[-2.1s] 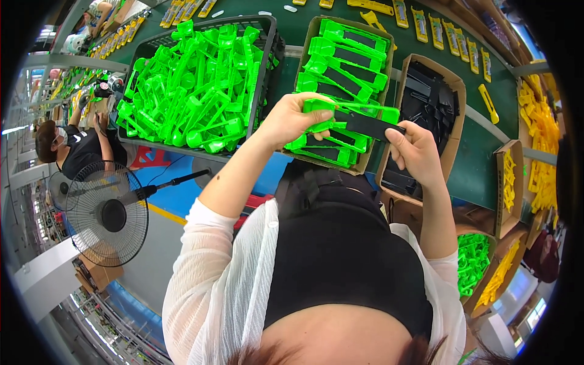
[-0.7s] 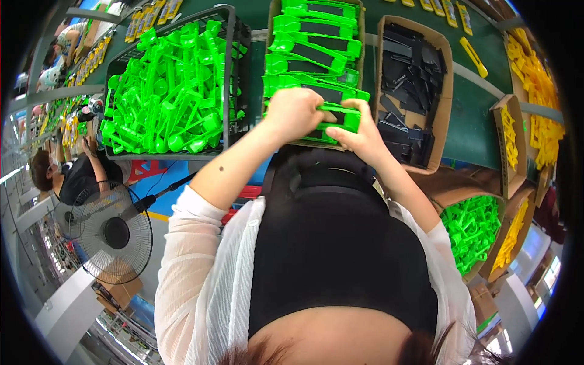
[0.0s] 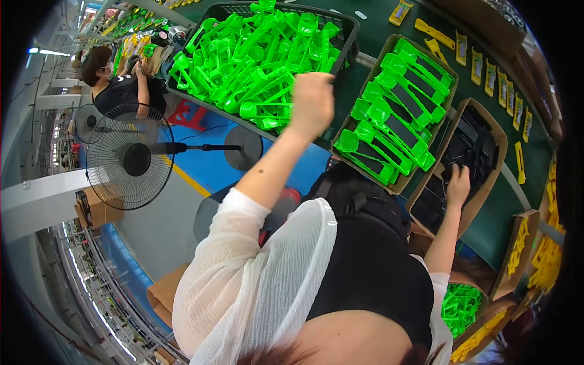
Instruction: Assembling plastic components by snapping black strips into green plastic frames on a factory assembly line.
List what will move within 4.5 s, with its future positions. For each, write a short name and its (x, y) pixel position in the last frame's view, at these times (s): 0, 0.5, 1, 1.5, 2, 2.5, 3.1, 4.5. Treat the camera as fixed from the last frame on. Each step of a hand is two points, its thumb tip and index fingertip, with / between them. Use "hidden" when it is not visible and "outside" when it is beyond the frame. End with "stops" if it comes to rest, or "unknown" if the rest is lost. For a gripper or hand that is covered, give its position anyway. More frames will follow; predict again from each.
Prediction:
green plastic frame: hidden hidden (271, 102) (384, 162) (396, 142) (392, 157) (391, 158) (391, 151)
black plastic strip: hidden (449, 179) (429, 159) (408, 150) (437, 145) (398, 162) (397, 163) (390, 151)
left hand: (331, 92)/(331, 82) (257, 103)/(258, 95) (249, 100)/(245, 96) (380, 153)/(389, 184) (379, 143)/(383, 134) (377, 149)/(382, 146) (377, 150)/(381, 148) (365, 162)/(388, 137)
right hand: (455, 170)/(456, 173) (452, 174)/(450, 177) (430, 173)/(432, 169) (427, 161)/(426, 151) (450, 156)/(446, 164) (414, 168)/(412, 176) (410, 166)/(413, 182) (395, 181)/(408, 178)

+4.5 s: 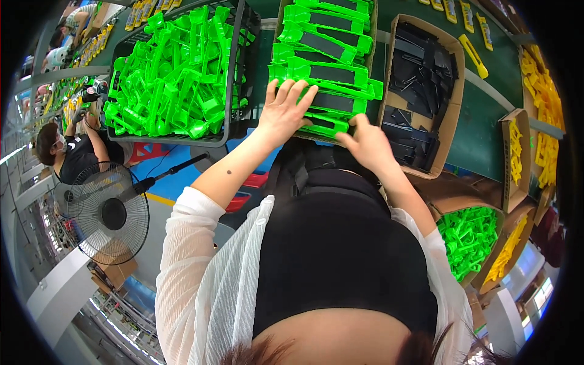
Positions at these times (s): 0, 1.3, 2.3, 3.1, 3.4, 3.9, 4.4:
cardboard tray of assembled frames: (324, 64) (323, 60) (320, 59) (325, 109) (287, 162) (211, 235) (215, 234)
left hand: (306, 124)/(316, 91) (272, 75)/(259, 68) (265, 48)/(280, 54) (277, 132)/(290, 115) (232, 196)/(234, 159) (192, 267)/(199, 247) (211, 272)/(218, 258)
right hand: (345, 131)/(359, 123) (370, 83)/(371, 89) (356, 73)/(357, 70) (389, 104)/(379, 97) (376, 133)/(364, 112) (244, 200)/(239, 198) (242, 230)/(238, 223)

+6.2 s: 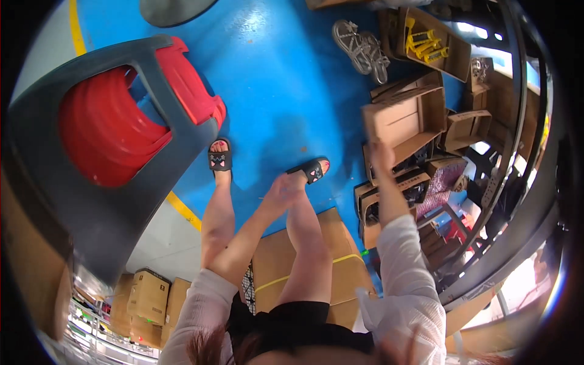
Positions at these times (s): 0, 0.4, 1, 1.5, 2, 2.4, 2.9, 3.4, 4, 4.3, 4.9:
shallow cardboard tray: (404, 123) (298, 151) (315, 128) (314, 297) hidden (514, 228) (518, 239) (537, 269) stops
shallow cardboard tray: hidden (406, 106) (435, 147) outside outside (447, 334) stops
cardboard tray of black strips: (478, 302) (478, 302) (478, 302) (478, 302) (478, 302) (478, 302) (482, 291) (483, 286) (491, 302) stops
left hand: (302, 196)/(294, 180) (243, 191)/(227, 171) (248, 211)/(229, 192) (166, 317)/(131, 286) outside (465, 264)/(462, 243) (478, 288)/(471, 270) unknown
right hand: (374, 156)/(381, 154) (349, 154)/(350, 155) (390, 196)/(393, 193) outside outside (408, 329)/(411, 323) (450, 289)/(451, 287) (450, 294)/(451, 292) (468, 294)/(466, 294) (471, 261)/(475, 258) (469, 297)/(466, 288)

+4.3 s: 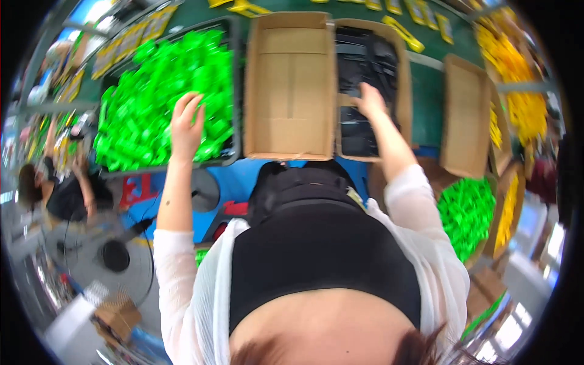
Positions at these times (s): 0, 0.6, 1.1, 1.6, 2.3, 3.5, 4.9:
green plastic frame: hidden (220, 113) (200, 90) (299, 77) (318, 81) (291, 119) (282, 44)
black plastic strip: hidden hidden (353, 110) (329, 122) (301, 105) (288, 120) hidden
left hand: (203, 108)/(200, 97) (200, 122)/(193, 109) (203, 96)/(214, 92) (298, 113)/(307, 107) (286, 112)/(289, 98) (270, 124)/(275, 121) (320, 101)/(304, 100)
right hand: (355, 100)/(363, 90) (363, 115)/(366, 113) (361, 115)/(362, 117) (330, 122)/(332, 91) (315, 112)/(317, 117) (310, 112)/(320, 118) (383, 99)/(387, 101)

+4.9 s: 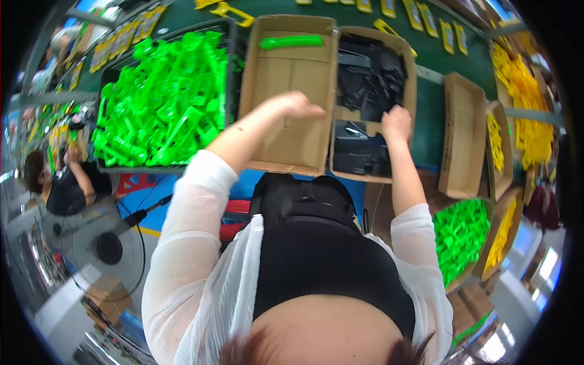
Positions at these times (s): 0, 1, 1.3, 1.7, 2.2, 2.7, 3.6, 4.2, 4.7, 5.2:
black plastic strip: hidden (284, 49) (284, 49) (284, 49) (284, 49) (284, 49) (284, 49) (284, 49) (293, 40) (298, 34)
green plastic frame: hidden hidden (166, 121) (256, 104) (297, 148) (304, 115) (307, 146) (320, 145) (296, 61) (287, 49)
black plastic strip: hidden (340, 106) (316, 107) (315, 130) (327, 109) (365, 93) (315, 145) (319, 144) (298, 61) (291, 48)
left hand: (321, 112)/(306, 107) (178, 153)/(165, 131) (165, 134)/(179, 121) (258, 119)/(271, 106) (286, 125)/(296, 132) (281, 129)/(285, 122) (290, 147)/(296, 145) (306, 148)/(297, 143) (278, 68)/(285, 42) (223, 57)/(217, 53)
right hand: (388, 113)/(392, 115) (337, 113)/(333, 115) (322, 111)/(317, 118) (324, 133)/(335, 138) (349, 114)/(343, 120) (377, 106)/(370, 109) (329, 144)/(338, 153) (326, 144)/(339, 146) (371, 141)/(375, 132) (393, 131)/(393, 130)

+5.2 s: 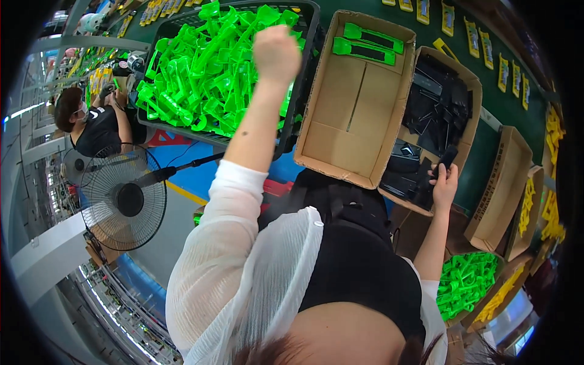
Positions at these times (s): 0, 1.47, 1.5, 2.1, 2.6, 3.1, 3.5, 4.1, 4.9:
green plastic frame: hidden (362, 149) (363, 153) (362, 156) (374, 162) (375, 74) stops
black plastic strip: (444, 162) (383, 165) (383, 163) (374, 158) (376, 161) (379, 75) (376, 73) stops
green plastic frame: hidden hidden hidden hidden hidden hidden hidden (362, 102) (395, 144)
black plastic strip: hidden hidden hidden hidden hidden hidden (427, 146) (429, 147) (379, 147)
left hand: (298, 42)/(292, 36) (333, 141)/(340, 138) (340, 144)/(346, 142) (350, 151)/(355, 148) (357, 156)/(350, 149) (366, 62)/(374, 55) (264, 54)/(261, 50) (340, 120)/(343, 124) (369, 154)/(367, 171)
right hand: (441, 165)/(441, 164) (394, 173)/(394, 178) (396, 171)/(394, 177) (387, 159)/(390, 165) (381, 159)/(394, 166) (424, 150)/(428, 145) (427, 157)/(435, 147) (429, 156)/(436, 152) (388, 145)/(381, 144)

